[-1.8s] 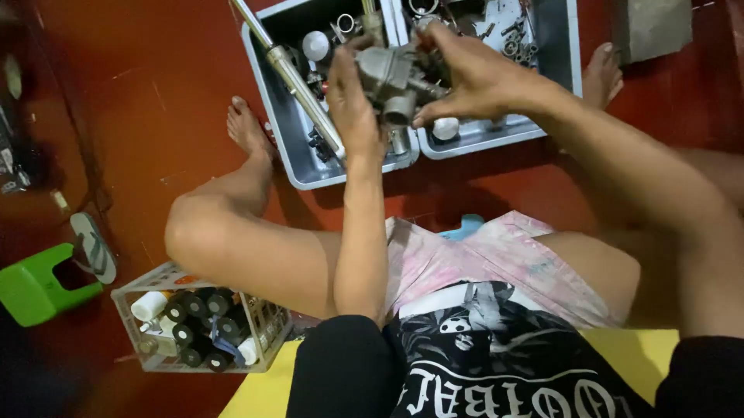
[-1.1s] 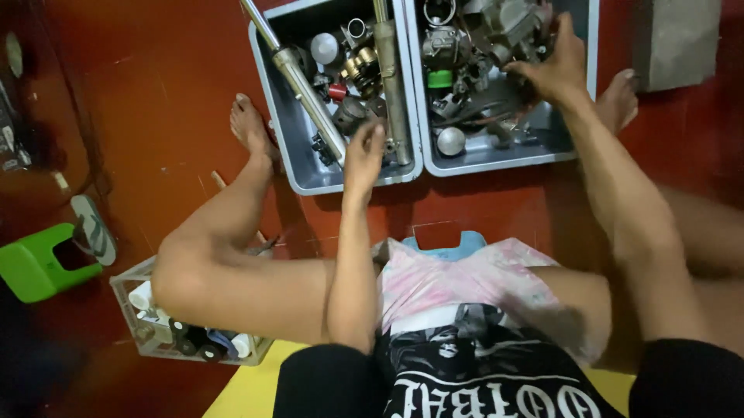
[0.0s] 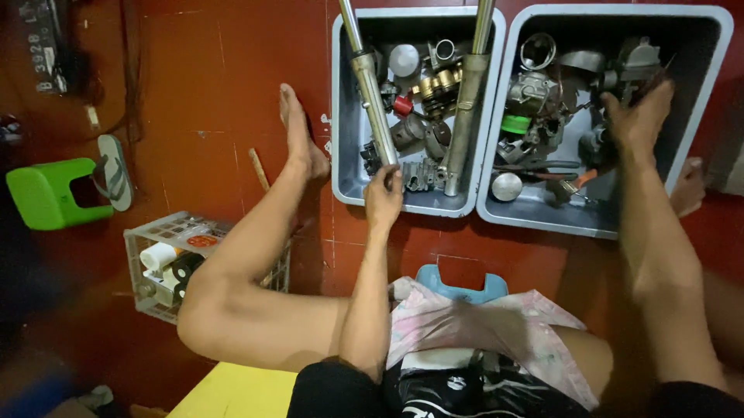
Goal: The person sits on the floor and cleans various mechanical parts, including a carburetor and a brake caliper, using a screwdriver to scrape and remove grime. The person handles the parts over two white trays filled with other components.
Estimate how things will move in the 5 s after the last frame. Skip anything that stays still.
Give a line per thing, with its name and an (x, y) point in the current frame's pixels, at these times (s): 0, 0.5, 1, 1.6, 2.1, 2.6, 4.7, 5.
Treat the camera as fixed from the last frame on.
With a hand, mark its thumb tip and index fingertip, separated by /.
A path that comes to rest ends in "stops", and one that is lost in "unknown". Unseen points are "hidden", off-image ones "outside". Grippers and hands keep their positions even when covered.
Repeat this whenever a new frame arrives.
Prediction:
dark grey carburetor: (634, 67) (630, 65) (631, 69) (629, 66) (616, 97) stops
silver carburetor with wide bore: (442, 55) (442, 55) (442, 55) (436, 46) (431, 77) (591, 137) (229, 178) (225, 185)
thin red screwdriver: (663, 72) hidden hidden hidden (576, 74) outside hidden hidden
left hand: (398, 173)/(398, 167) (413, 162)/(416, 157) (436, 83)/(419, 57) (430, 56)/(429, 32) (411, 84)/(410, 63) (517, 148)/(524, 119) (225, 167)/(170, 129) (237, 196)/(180, 149)
right hand: (604, 93)/(653, 79) (601, 87)/(654, 49) (611, 73)/(668, 52) (585, 89)/(618, 62) (518, 129)/(551, 108) (622, 217)/(686, 118) (444, 193)/(455, 180) (417, 187)/(419, 166)

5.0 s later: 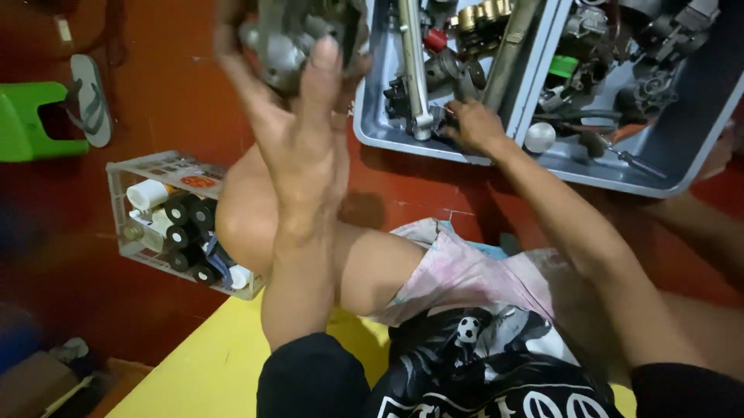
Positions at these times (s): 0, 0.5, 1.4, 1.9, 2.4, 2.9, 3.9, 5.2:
silver carburetor with wide bore: (302, 41) (318, 3) outside outside (482, 29) (618, 59) (656, 65) (647, 105)
thin red screwdriver: hidden hidden hidden hidden (594, 26) hidden hidden (703, 87)
red metal part: (435, 39) (435, 39) (435, 39) (455, 7) hidden hidden (445, 29) (445, 29)
left hand: (324, 49)/outside (330, 58)/(252, 11) (366, 47)/outside (378, 47)/outside (481, 96)/(435, 2) (545, 99)/(535, 31) (433, 113)/(432, 102) (440, 95)/(417, 70)
right hand: (445, 131)/(448, 109) (412, 107)/(418, 96) (444, 23)/(448, 21) (466, 6)/outside (566, 29)/(524, 39) (646, 50)/(653, 38) (642, 77)/(668, 70) (671, 100)/(697, 107)

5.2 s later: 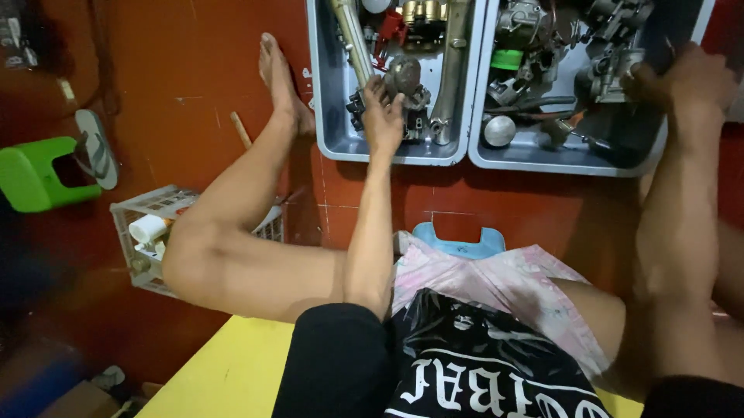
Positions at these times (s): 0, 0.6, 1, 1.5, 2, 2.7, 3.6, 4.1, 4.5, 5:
metal assembly with round cap and spring: (402, 79) (454, 81) (478, 132) (494, 150) (509, 151) (501, 166) (518, 135) (500, 130) (512, 137) (522, 164)
left hand: (400, 96)/(375, 75) (439, 104)/(409, 58) (472, 166)/(441, 89) (486, 185)/(474, 108) (496, 194)/(489, 119) (504, 189)/(469, 128) (523, 174)/(477, 99) (507, 162)/(452, 103) (512, 158)/(474, 100) (522, 204)/(500, 135)
right hand: (639, 67)/(669, 70) (474, 129)/(470, 66) (499, 134)/(491, 106) (537, 132)/(496, 114) (520, 119)/(514, 110) (600, 133)/(519, 118) (609, 90)/(555, 83) (549, 113)/(531, 73) (571, 141)/(531, 76) (574, 112)/(513, 97)

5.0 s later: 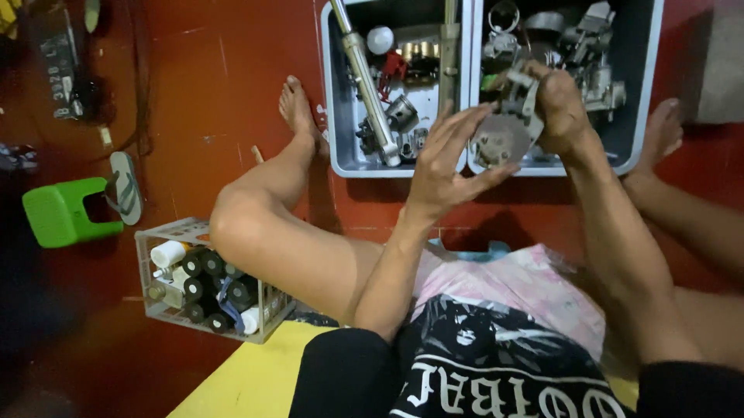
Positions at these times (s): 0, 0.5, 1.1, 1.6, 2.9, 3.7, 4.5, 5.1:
metal assembly with round cap and spring: (507, 125) (508, 121) (501, 117) (482, 125) (431, 139) (440, 154) stops
thin red screwdriver: hidden (532, 47) (528, 50) hidden hidden (564, 27) (524, 72) hidden
left hand: (514, 173)/(487, 110) (515, 173)/(491, 99) (523, 157)/(484, 99) (513, 151)/(482, 95) (408, 125)/(423, 98) (422, 136)/(444, 129) (416, 124)/(444, 125) (416, 130)/(439, 132)
right hand: (545, 88)/(496, 89) (547, 73)/(517, 90) (535, 76)/(508, 64) (492, 82)/(463, 94) (515, 83)/(544, 39) (542, 53)/(558, 22) (513, 99)/(523, 71) (526, 97)/(536, 83)

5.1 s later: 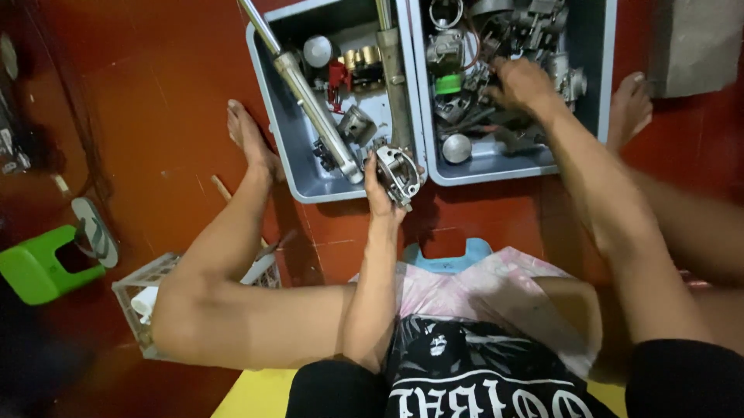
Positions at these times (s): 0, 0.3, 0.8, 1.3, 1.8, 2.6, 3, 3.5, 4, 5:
silver carburetor with wide bore: (564, 79) (544, 93) (515, 80) (537, 79) (555, 78) stops
metal assembly with round cap and spring: (396, 175) (394, 173) (405, 172) (392, 172) (405, 166) (401, 164) (406, 164) (403, 169) (402, 151) (396, 153)
grey metal housing with spring: (492, 6) (492, 6) (492, 6) (492, 6) (492, 6) (492, 6) (492, 6) (490, 7) outside (493, 121)
thin red screwdriver: hidden hidden hidden hidden hidden (468, 44) (477, 24) outside outside (594, 14)
left hand: (372, 154)/(397, 150) (368, 153)/(391, 148) (379, 147)/(406, 143) (363, 148)/(385, 147) (381, 141)/(404, 133) (377, 137)/(399, 137) (382, 137)/(407, 139) (377, 143)/(403, 142) (366, 128)/(408, 112) (324, 111)/(421, 64)
right hand: (487, 92)/(496, 74) (510, 75)/(507, 60) (530, 56)/(523, 89) (525, 52)/(528, 38) (499, 86)/(516, 79) (467, 49)/(465, 54) (501, 50)/(527, 35) (492, 20)/outside outside (488, 135)/(525, 3)

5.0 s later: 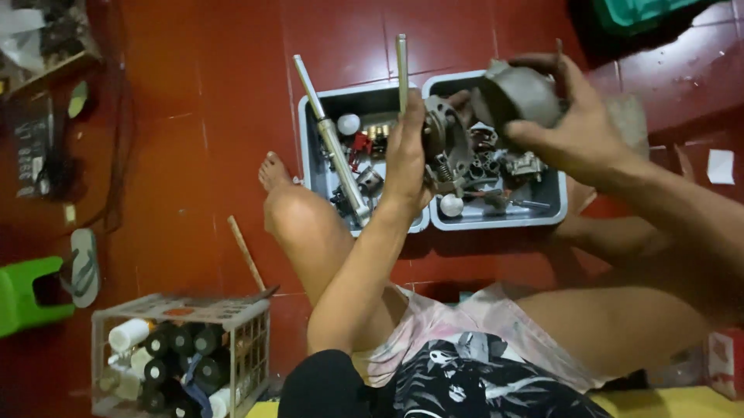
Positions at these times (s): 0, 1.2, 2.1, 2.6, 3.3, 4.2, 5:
metal assembly with round cap and spring: (445, 142) (413, 128) (451, 213) (350, 215) (292, 209) (280, 213) (284, 209)
grey metal housing with spring: (517, 100) (491, 96) (494, 186) (489, 181) (487, 185) (432, 190) (432, 190)
silver fork tube: (337, 159) (337, 159) (337, 159) (337, 159) (337, 159) (337, 159) (381, 153)
thin red screwdriver: (560, 67) (512, 73) hidden hidden hidden hidden hidden
left hand: (415, 96)/(461, 95) (375, 112)/(409, 97) (458, 200)/(452, 200) (348, 205)/(344, 203) (274, 204)/(271, 203) (251, 215)/(264, 200) (260, 210)/(270, 195)
right hand: (506, 132)/(522, 67) (507, 73)/(492, 114) (495, 169)/(509, 188) (491, 164)/(499, 181) (482, 168)/(503, 192) (344, 193)/(363, 178) (371, 178)/(376, 173)

